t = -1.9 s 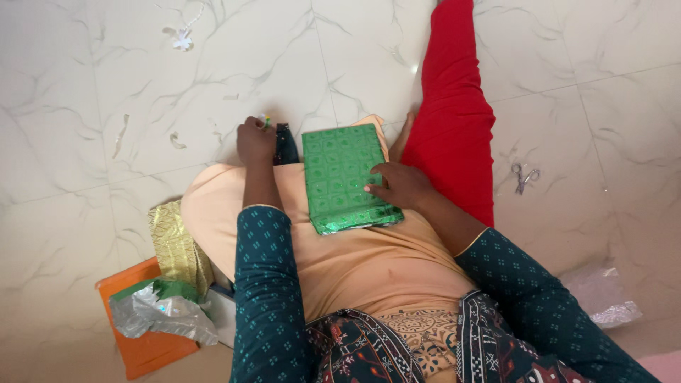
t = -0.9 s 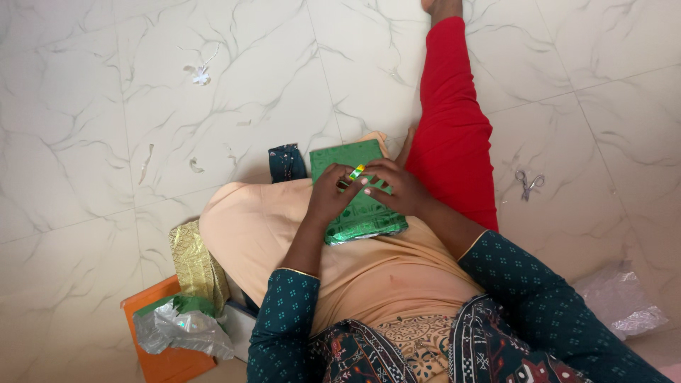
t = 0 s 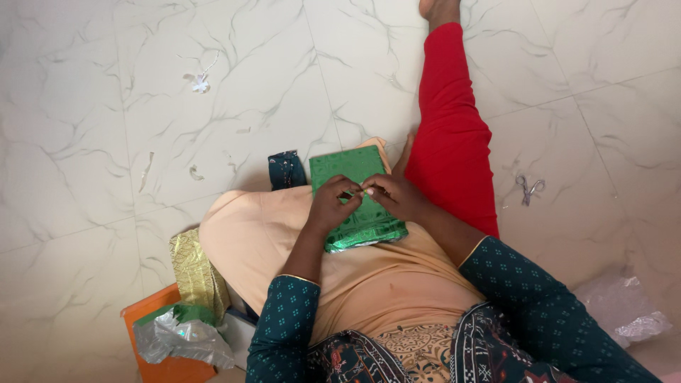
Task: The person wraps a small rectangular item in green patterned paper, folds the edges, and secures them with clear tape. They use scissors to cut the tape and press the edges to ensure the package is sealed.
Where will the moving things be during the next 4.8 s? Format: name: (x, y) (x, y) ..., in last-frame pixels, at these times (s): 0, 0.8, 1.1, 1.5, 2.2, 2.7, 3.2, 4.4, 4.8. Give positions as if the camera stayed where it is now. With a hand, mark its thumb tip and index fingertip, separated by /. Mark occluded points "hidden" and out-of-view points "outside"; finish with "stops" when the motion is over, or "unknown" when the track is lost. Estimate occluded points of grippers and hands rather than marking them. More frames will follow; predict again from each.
right hand: (368, 192)/(364, 188) (369, 192)/(369, 187) (368, 192)/(370, 188) (368, 191)/(370, 187) (367, 193)/(369, 189) (368, 193)/(369, 189) (363, 201)/(369, 190) (362, 195)/(368, 198) (370, 195)/(371, 202)

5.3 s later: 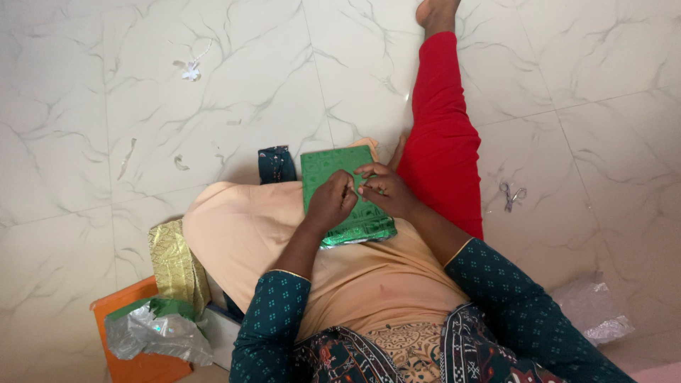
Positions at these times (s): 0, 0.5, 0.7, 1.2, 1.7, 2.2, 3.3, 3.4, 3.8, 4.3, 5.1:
left hand: (354, 189)/(349, 184) (350, 186)/(345, 181) (352, 185)/(345, 180) (352, 185)/(345, 180) (352, 184)/(345, 180) (347, 182)/(342, 179) (332, 175)/(337, 181) stops

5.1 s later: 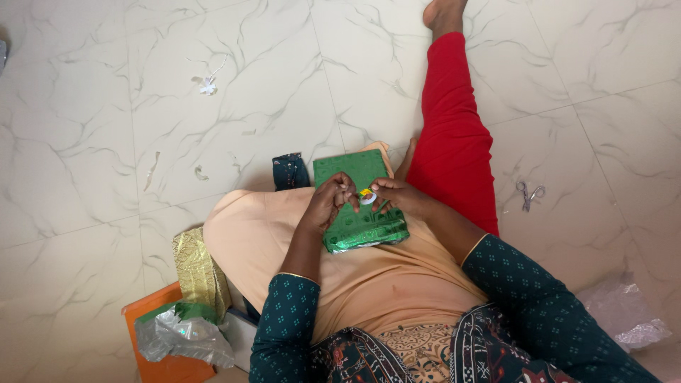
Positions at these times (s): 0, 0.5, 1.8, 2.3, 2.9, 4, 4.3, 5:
small tape roll with yellow-green label: (367, 196) (365, 201) (355, 196) (355, 197) (352, 192) stops
small metal scissors: (529, 196) (529, 196) hidden hidden hidden (552, 152) (485, 166) (468, 173)
left hand: (341, 184)/(347, 189) (339, 185)/(345, 190) (338, 183)/(341, 186) (337, 184)/(340, 186) (330, 180)/(334, 183) (324, 177)/(328, 179) stops
right hand: (375, 186)/(371, 196) (373, 185)/(367, 196) (515, 181)/(512, 180) (504, 184)/(514, 183) (529, 185)/(531, 182) (549, 160)/(550, 149) (490, 161)/(486, 156) (452, 180)/(457, 171)

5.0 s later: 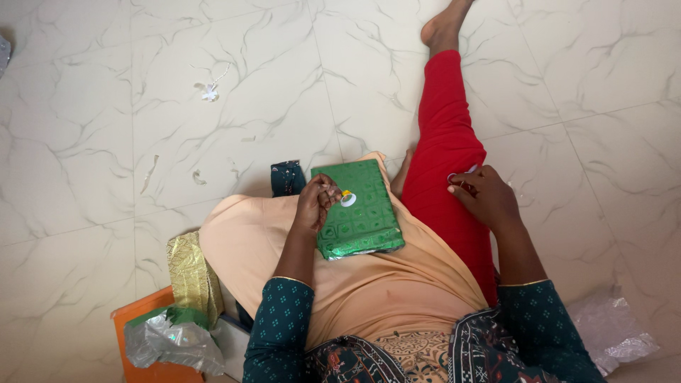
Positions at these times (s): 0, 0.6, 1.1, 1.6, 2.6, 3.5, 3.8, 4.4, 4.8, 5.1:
small metal scissors: (465, 182) (461, 179) (455, 181) (453, 180) (439, 184) (364, 231) (359, 223) (355, 219) stops
left hand: (325, 184)/(327, 186) (324, 185)/(327, 188) (326, 183)/(328, 187) (326, 183)/(327, 186) (326, 184)/(327, 186) (333, 188)/(336, 191) (335, 188)/(338, 192) (336, 189)/(340, 190) (339, 190)/(344, 192) (340, 196)/(343, 199)
right hand: (449, 190)/(453, 181) (454, 195)/(470, 191) (456, 195)/(469, 183) (455, 193)/(467, 186) (444, 193)/(451, 184) (369, 242)/(361, 248) (368, 225)/(365, 246) (364, 215)/(345, 245) (368, 213)/(336, 236) (363, 217)/(332, 239)

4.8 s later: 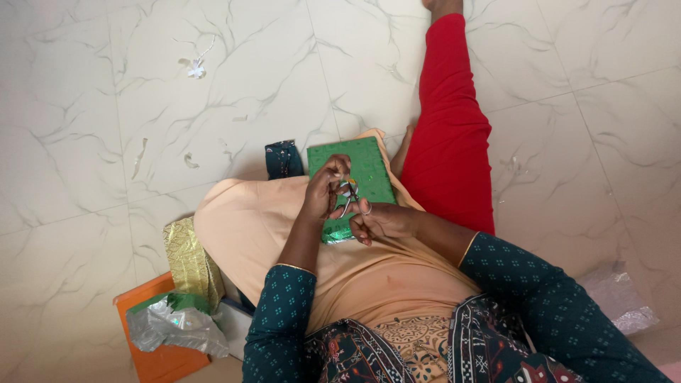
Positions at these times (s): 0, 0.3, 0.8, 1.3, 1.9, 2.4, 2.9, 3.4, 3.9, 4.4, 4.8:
small tape roll with yellow-green label: (348, 187) (353, 190) (354, 188) (358, 182) (372, 170) (370, 173) (356, 178) (352, 174) (356, 181) (353, 183) (358, 176)
small metal scissors: (351, 199) (349, 202) (351, 198) (359, 190) (368, 182) (367, 184) (362, 188) (370, 183) (358, 202) (363, 190) (367, 187)
right hand: (366, 197)/(333, 221) (360, 202)/(329, 224) (365, 192)/(331, 219) (379, 181)/(351, 211) (383, 185)/(356, 204) (382, 186)/(354, 205) (377, 187)/(350, 208) (386, 181)/(357, 204) (374, 202)/(350, 227) (379, 190)/(354, 208) (381, 193)/(355, 210)

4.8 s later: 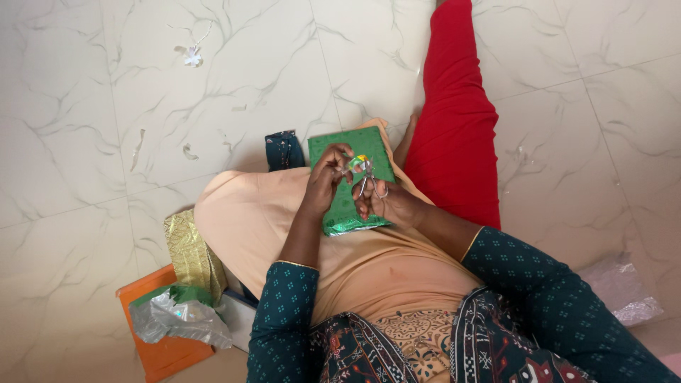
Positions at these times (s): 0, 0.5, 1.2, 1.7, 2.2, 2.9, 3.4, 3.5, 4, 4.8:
small tape roll with yellow-green label: (360, 164) (359, 165) (357, 165) (356, 163) (355, 164) (353, 156) (361, 162) (366, 165) (366, 175) (483, 109)
small metal scissors: (369, 176) (369, 177) (368, 177) (369, 174) (368, 175) (402, 145) (390, 159) (396, 152) (383, 158) (507, 118)
right hand: (384, 181)/(357, 199) (384, 183)/(359, 202) (385, 178)/(363, 197) (391, 172)/(365, 196) (384, 177)/(363, 195) (393, 167)/(389, 162) (375, 173)/(378, 158) (381, 165)/(389, 148) (372, 170)/(383, 150) (493, 116)/(515, 112)

